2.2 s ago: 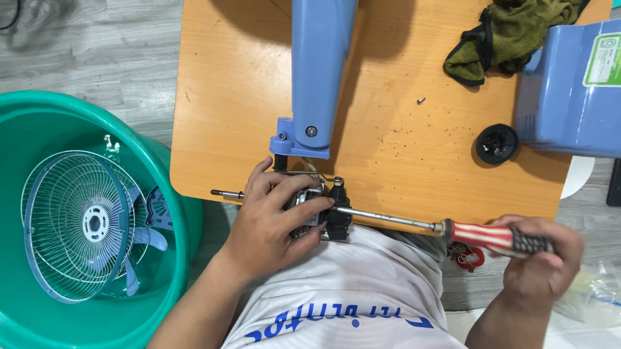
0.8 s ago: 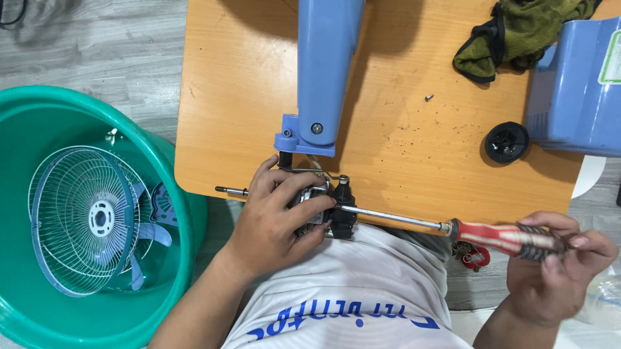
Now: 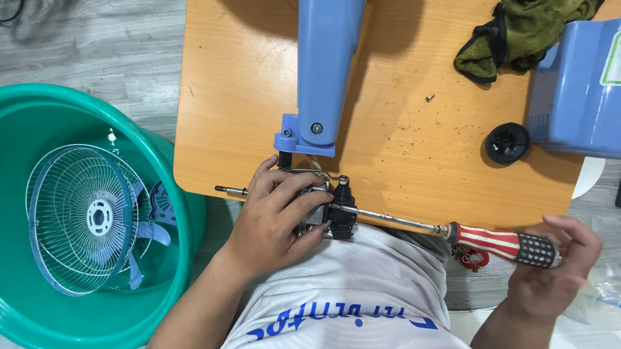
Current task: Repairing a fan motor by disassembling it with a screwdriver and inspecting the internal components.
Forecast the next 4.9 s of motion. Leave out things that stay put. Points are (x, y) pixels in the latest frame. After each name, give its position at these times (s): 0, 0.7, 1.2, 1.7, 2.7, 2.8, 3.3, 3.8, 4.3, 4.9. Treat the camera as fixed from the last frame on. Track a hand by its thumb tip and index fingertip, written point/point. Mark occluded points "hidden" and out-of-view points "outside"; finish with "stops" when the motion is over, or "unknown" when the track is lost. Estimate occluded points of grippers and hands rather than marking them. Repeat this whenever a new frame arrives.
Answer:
screwdriver with stars-and-stripes handle: (452, 233) (454, 238) (455, 234) (454, 220) (457, 226) (458, 230) (457, 225) (457, 224) (452, 220) (449, 214)
right hand: (581, 275)/(554, 217) (543, 275)/(581, 254) (581, 277)/(538, 233) (546, 246)/(535, 205) (568, 267)/(559, 220) (588, 277)/(541, 223) (581, 262)/(540, 214) (568, 255)/(546, 220) (557, 219)/(528, 211) (524, 233)/(523, 210)

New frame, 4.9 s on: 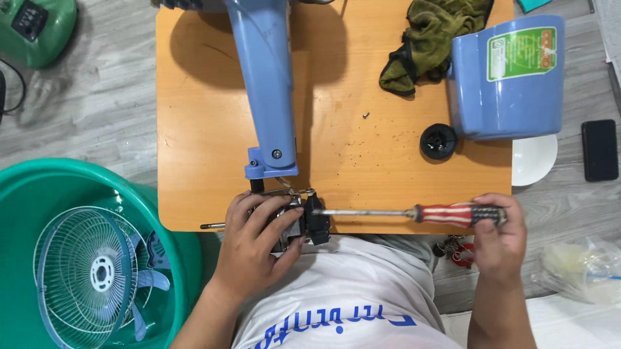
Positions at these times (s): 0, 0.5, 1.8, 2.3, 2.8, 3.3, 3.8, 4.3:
screwdriver with stars-and-stripes handle: (417, 213) (536, 188) (524, 193) (509, 209) (397, 245) (388, 245) (393, 246) (391, 251)
small silver screw: (366, 114) (366, 114) hidden hidden hidden (222, 248) (234, 242) (230, 241)
left hand: (301, 238)/(299, 209) (331, 182)/(342, 158) (353, 125)/(351, 128) (312, 212)/(333, 190) (214, 238)/(223, 226) (215, 248)/(224, 242) (235, 245)/(233, 242) (226, 238)/(233, 238)
right hand: (482, 220)/(480, 199) (588, 202)/(554, 189) (579, 185)/(546, 173) (573, 204)/(547, 184) (484, 279)/(485, 238) (468, 276)/(469, 236) (472, 282)/(478, 243) (472, 287)/(479, 251)

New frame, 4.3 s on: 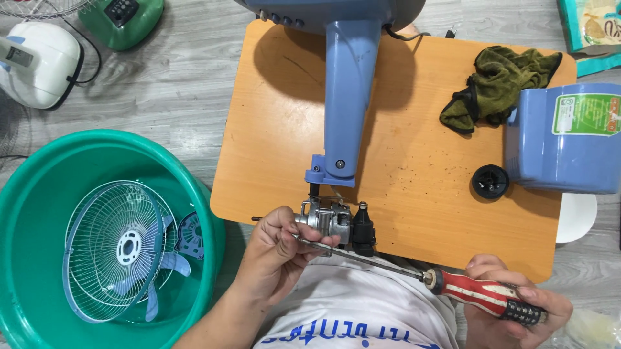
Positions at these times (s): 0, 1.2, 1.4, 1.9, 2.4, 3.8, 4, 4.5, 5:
screwdriver with stars-and-stripes handle: (434, 280) (433, 262) (437, 260) (476, 247) (469, 239) (468, 249) (470, 258) (470, 251) (470, 265)
small silver screw: (295, 237) (307, 234) (311, 239) (341, 245) (357, 248) (352, 244) stops
left hand: (287, 234)/(289, 236) (302, 241)/(297, 233) (309, 249)/(307, 235) (361, 251)/(349, 215) (349, 243)/(352, 217) (351, 234)/(356, 211) stops
right hand: (521, 328)/(528, 294) (503, 300)/(519, 279) (502, 287)/(514, 269) (543, 257)/(549, 233) (538, 241)/(546, 221) (545, 261)/(565, 247) (560, 293)/(563, 257) (552, 286)/(566, 247) (578, 283)/(587, 265)

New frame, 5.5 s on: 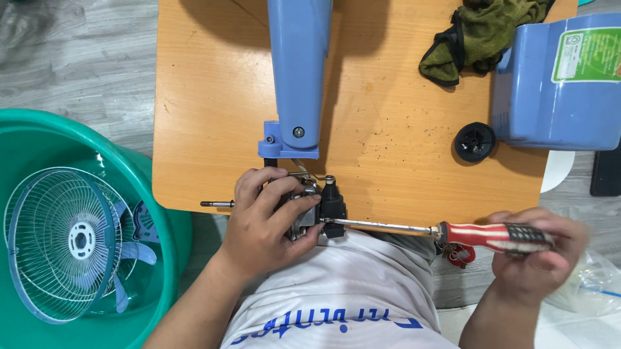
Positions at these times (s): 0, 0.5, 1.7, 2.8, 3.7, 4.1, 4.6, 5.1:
screwdriver with stars-and-stripes handle: (442, 232) (442, 236) (443, 235) (443, 234) (438, 229) (443, 237) (429, 233) (421, 216)
small silver screw: (323, 220) (322, 219) (322, 221) (321, 221) (320, 219) (319, 220) (309, 217) (303, 207)
left hand: (318, 223)/(315, 199) (319, 221)/(314, 199) (314, 230)/(315, 199) (312, 226)/(313, 205) (313, 225)/(311, 204) (313, 225)/(311, 204) (303, 219)/(302, 200) (303, 207)/(300, 189)
right hand: (558, 262)/(546, 224) (579, 272)/(531, 216) (537, 263)/(534, 220) (558, 261)/(542, 228) (543, 249)/(506, 212) (520, 272)/(534, 230) (500, 256)/(514, 236) (491, 228)/(498, 220)

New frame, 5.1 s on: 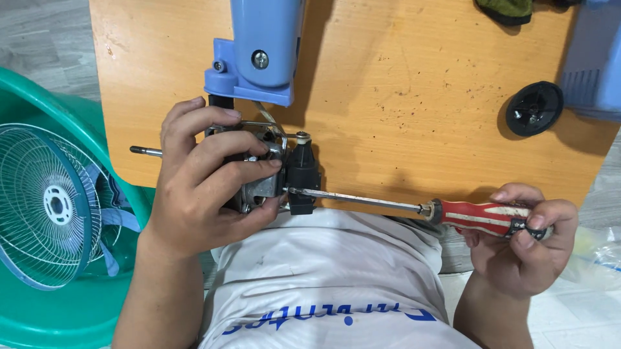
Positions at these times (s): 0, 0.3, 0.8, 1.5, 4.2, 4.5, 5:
screwdriver with stars-and-stripes handle: (434, 210) (454, 207) (481, 204) (469, 196) (463, 224) (456, 225) (447, 219)
small silver screw: (289, 190) (298, 193) (311, 207) (300, 208) (308, 205) (313, 198) (309, 193)
left hand: (280, 193)/(275, 170) (281, 192)/(271, 171) (279, 197)/(274, 169) (279, 192)/(269, 165) (299, 203)/(299, 178) (296, 203)/(299, 177) (295, 202)/(295, 174)
right hand: (525, 233)/(536, 223) (504, 218)/(535, 240) (565, 210)/(576, 199) (558, 195)/(565, 183) (568, 261)/(573, 192) (582, 279)/(562, 223) (538, 256)/(558, 239)

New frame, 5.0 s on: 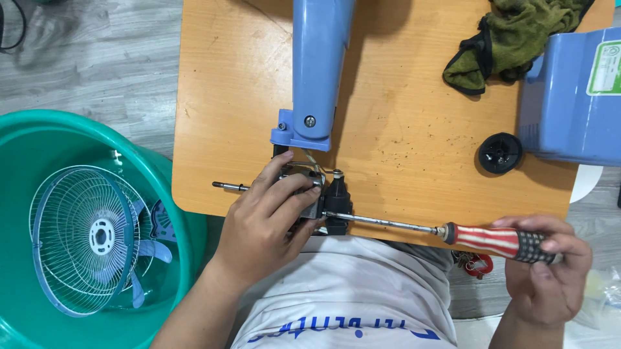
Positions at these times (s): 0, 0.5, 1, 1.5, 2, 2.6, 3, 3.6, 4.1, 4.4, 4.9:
screwdriver with stars-and-stripes handle: (449, 233) (455, 235) (454, 232) (450, 231) (448, 233) (445, 220) (451, 227) (447, 222) (450, 217) (447, 208) (447, 210)
left hand: (316, 217)/(316, 194) (322, 215)/(323, 199) (322, 215)/(319, 208) (314, 216)/(318, 204) (322, 236)/(324, 206) (334, 235)/(324, 209) (328, 236)/(323, 210) (327, 234)/(322, 204) (329, 230)/(322, 207) (328, 230)/(323, 206) (328, 230)/(323, 202)
right hand: (533, 262)/(546, 245) (574, 270)/(585, 238) (587, 276)/(564, 238) (578, 259)/(538, 225) (578, 258)/(536, 226) (580, 251)/(537, 204) (589, 263)/(545, 216) (535, 257)/(566, 223) (541, 239)/(581, 220) (550, 216)/(539, 204) (557, 234)/(546, 191)

